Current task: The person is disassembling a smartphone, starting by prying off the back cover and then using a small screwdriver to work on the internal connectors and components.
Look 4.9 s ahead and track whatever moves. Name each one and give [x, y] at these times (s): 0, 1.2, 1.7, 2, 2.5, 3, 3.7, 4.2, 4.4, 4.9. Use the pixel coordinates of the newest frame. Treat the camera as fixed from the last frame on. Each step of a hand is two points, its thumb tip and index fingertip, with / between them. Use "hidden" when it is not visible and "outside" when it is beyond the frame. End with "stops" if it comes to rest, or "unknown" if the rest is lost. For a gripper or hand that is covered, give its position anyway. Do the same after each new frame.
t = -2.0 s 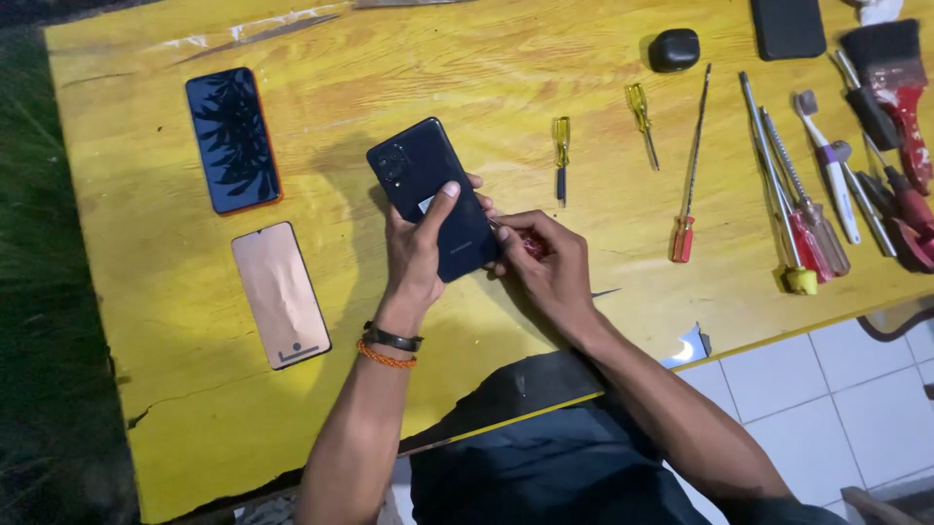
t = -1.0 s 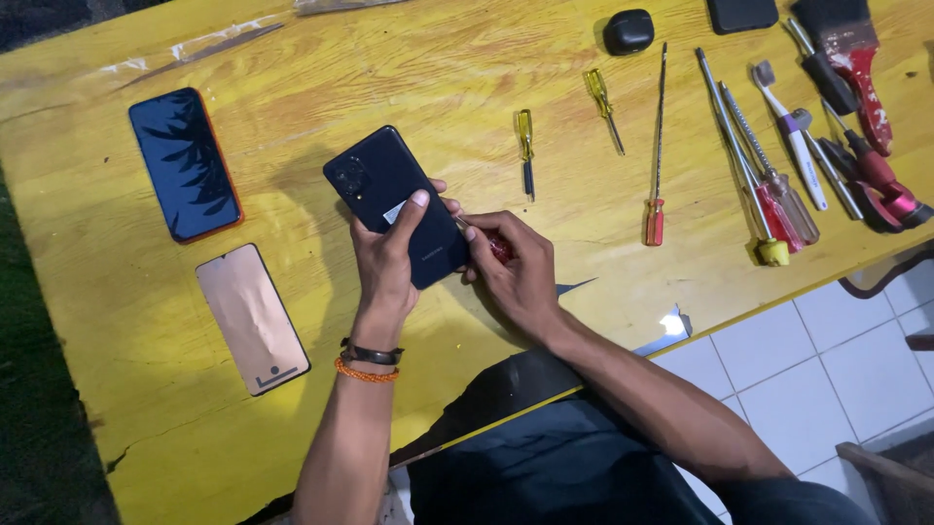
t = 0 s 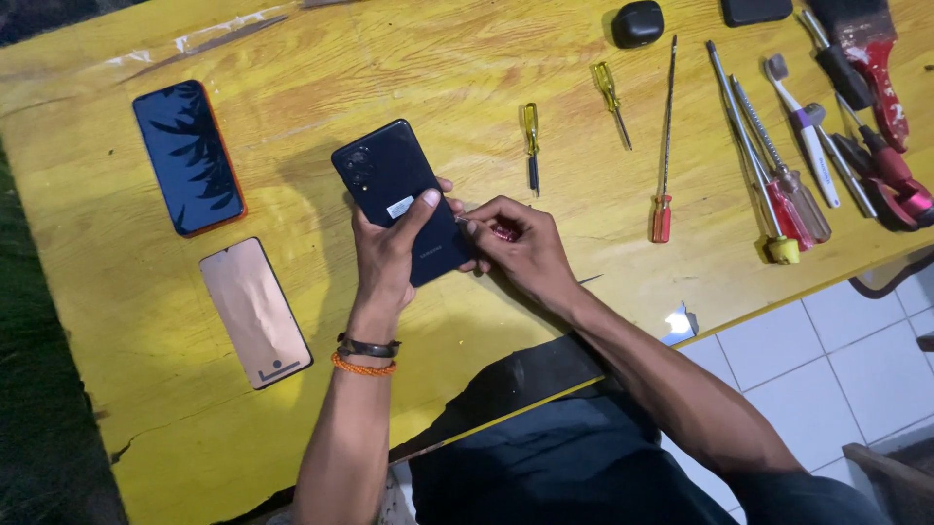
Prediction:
black smartphone body: [403, 201] [396, 201] [391, 214] [401, 215] [406, 216] [406, 220] [394, 223] [425, 213] [433, 216] [454, 230]
dark phone back cover with white sticker: [403, 201] [396, 201] [393, 212] [406, 212] [411, 214] [411, 218] [395, 221] [425, 213] [433, 216] [454, 230]
stubby red screwdriver: [499, 229] [505, 191] [489, 300] [492, 301] [499, 302] [501, 302] [496, 292] [504, 274] [515, 246] [540, 170]
left hand: [437, 194]/[425, 181] [333, 169]/[397, 141] [321, 171]/[390, 163] [382, 183]/[350, 141] [392, 184]/[363, 150] [386, 183]/[358, 157] [340, 181]/[387, 167] [392, 180]/[434, 149] [439, 196]/[435, 160] [469, 222]/[461, 186]
right hand: [467, 229]/[458, 222] [484, 181]/[475, 170] [468, 286]/[461, 275] [471, 290]/[474, 283] [478, 287]/[476, 281] [479, 287]/[477, 277] [476, 277]/[480, 274] [488, 263]/[487, 258] [496, 235]/[495, 229] [520, 165]/[518, 156]

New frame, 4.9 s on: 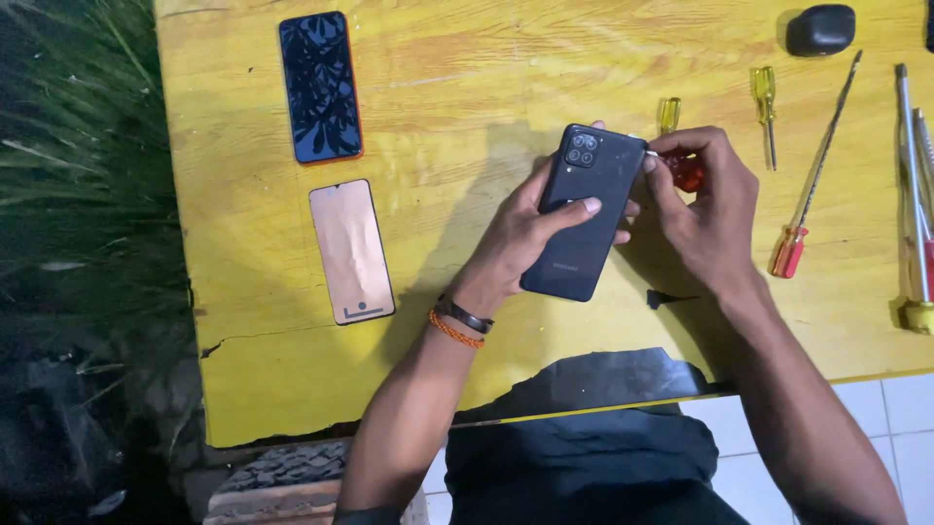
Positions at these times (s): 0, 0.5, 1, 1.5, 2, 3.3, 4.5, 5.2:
black smartphone body: [582, 213] [582, 222] [592, 234] [591, 237] [585, 231] [534, 189] stops
dark phone back cover with white sticker: [582, 213] [582, 222] [592, 234] [591, 237] [585, 231] [534, 189] stops
stubby red screwdriver: [680, 169] [681, 129] [627, 128] [620, 121] [650, 111] [718, 178] stops
left hand: [603, 209]/[599, 169] [603, 217]/[610, 146] [612, 234]/[626, 198] [611, 237]/[622, 179] [609, 213]/[624, 170] [475, 137]/[538, 104] [469, 138]/[516, 93] [478, 139]/[512, 99]
right hand: [653, 160]/[658, 150] [677, 141]/[648, 135] [622, 146]/[601, 146] [652, 140]/[616, 147] [683, 118]/[627, 135] [585, 249]/[584, 214] [612, 248]/[596, 229] [552, 278]/[550, 262]

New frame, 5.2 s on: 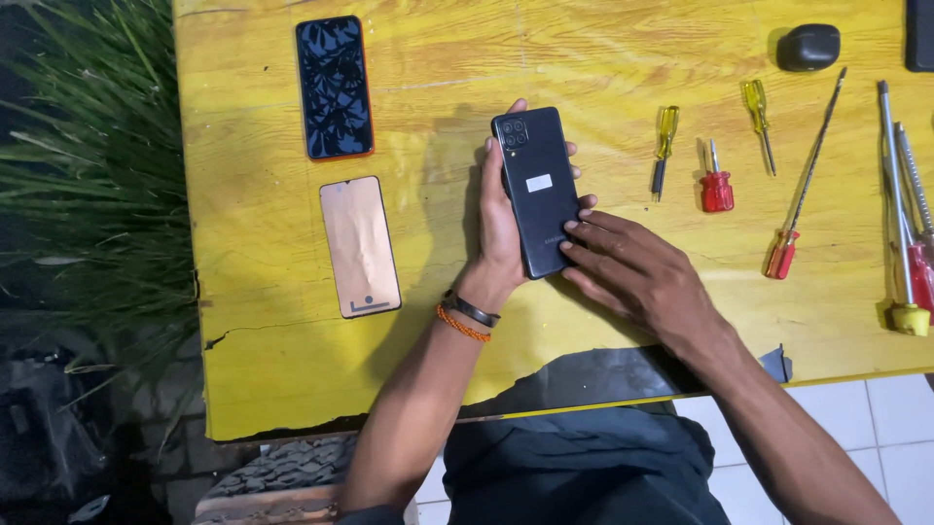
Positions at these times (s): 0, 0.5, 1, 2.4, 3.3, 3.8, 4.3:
black smartphone body: [539, 191] [542, 195] [552, 200] [533, 201] [525, 195] [562, 207] [588, 191]
dark phone back cover with white sticker: [540, 191] [544, 192] [553, 191] [573, 179] [602, 160] [419, 187] [417, 91]
left hand: [490, 141]/[522, 105] [491, 141]/[525, 108] [501, 138]/[547, 113] [535, 151]/[528, 104] [526, 156]/[511, 104] [492, 186]/[548, 128] [550, 214]/[545, 227]
right hand: [560, 274]/[559, 258] [571, 271]/[567, 253] [588, 256]/[585, 235] [606, 268]/[606, 241] [593, 224]/[608, 179] [403, 253]/[438, 185] [382, 135]/[432, 108]

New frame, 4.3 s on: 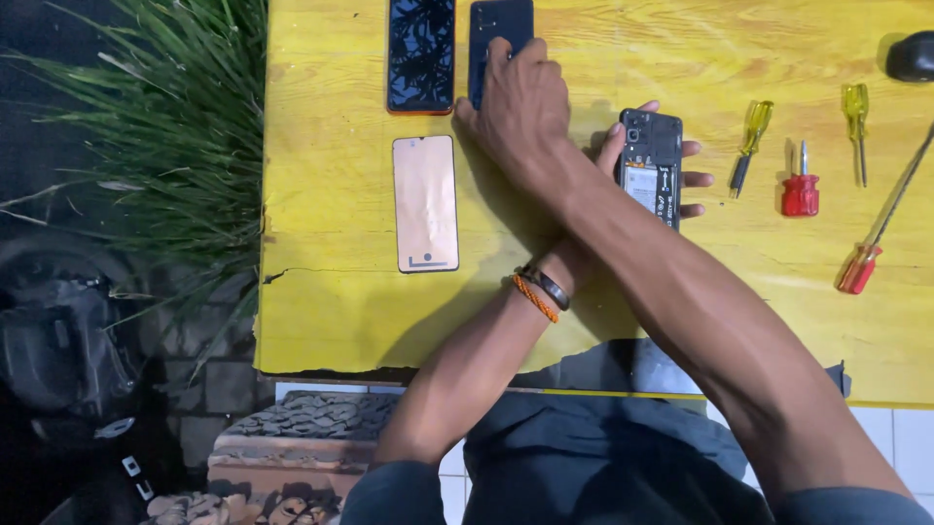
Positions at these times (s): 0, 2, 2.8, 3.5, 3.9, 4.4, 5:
black smartphone body: [649, 182] [646, 168] [646, 194] [662, 204] [661, 201] [653, 206] [655, 211]
dark phone back cover with white sticker: [501, 55] [494, 114] stops
small yellow screwdriver with black shaft: [749, 147] [749, 147] [754, 137] [767, 116] [829, 109] [909, 97] outside
left hand: [605, 201]/[599, 214] [609, 132]/[622, 127] [635, 171]/[611, 132] [656, 191]/[664, 134] [672, 209]/[678, 141] [714, 195]/[714, 208] [725, 105]/[714, 108]

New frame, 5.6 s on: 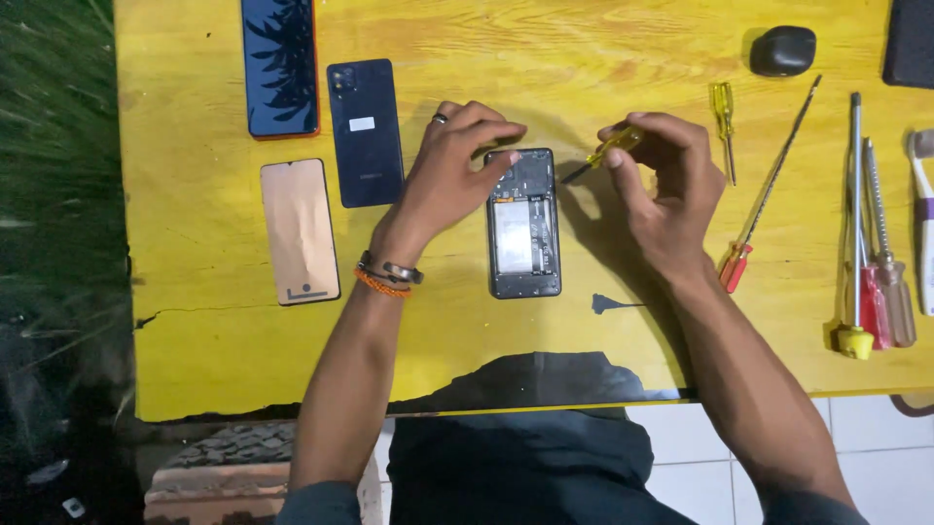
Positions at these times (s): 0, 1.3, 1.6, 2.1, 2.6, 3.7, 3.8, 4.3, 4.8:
small yellow screwdriver with black shaft: [600, 155] [558, 168] [558, 166] [558, 174] [554, 181] [552, 165] stops
left hand: [511, 157]/[526, 139] [523, 173]/[531, 149] [523, 172]/[532, 150] [524, 174]/[532, 150] [525, 173]/[532, 151] [568, 182]/[553, 173] [567, 181]/[549, 174] [571, 187]/[563, 170] [565, 187]/[570, 172]
right hand: [615, 148]/[643, 119] [564, 171]/[602, 139] [564, 175]/[585, 142] [577, 163]/[577, 153] [569, 175]/[568, 155] [563, 171]/[562, 135] [557, 172]/[570, 138] [560, 177]/[571, 142] [570, 168]/[574, 130]

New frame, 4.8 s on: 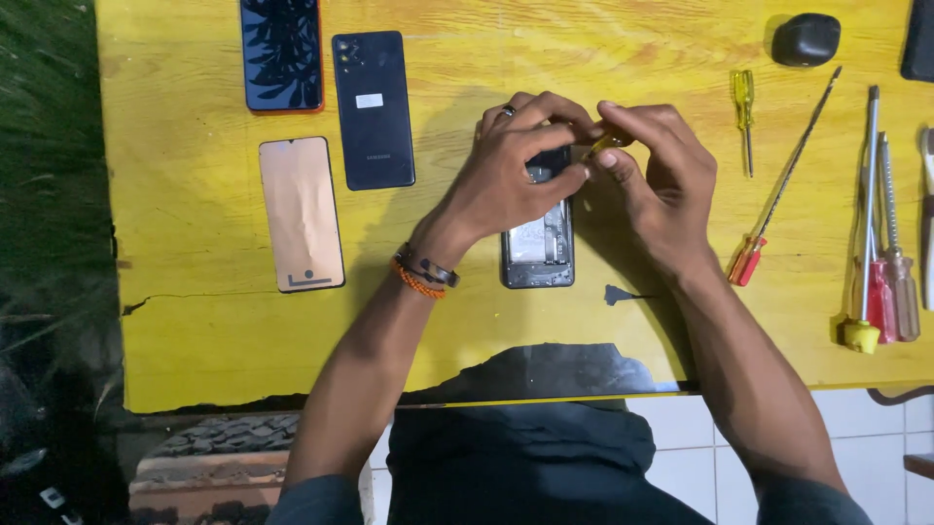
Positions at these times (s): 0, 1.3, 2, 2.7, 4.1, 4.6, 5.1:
left hand: [588, 172]/[593, 156] [590, 172]/[596, 153] [598, 173]/[591, 147] [595, 172]/[588, 154] [545, 171]/[549, 167] [554, 179]/[554, 174] [562, 176]/[555, 174]
right hand: [598, 152]/[605, 111] [596, 155]/[604, 115] [597, 158]/[603, 111] [604, 152]/[599, 109] [617, 140]/[606, 106] [592, 148]/[598, 114] [625, 136]/[618, 114]

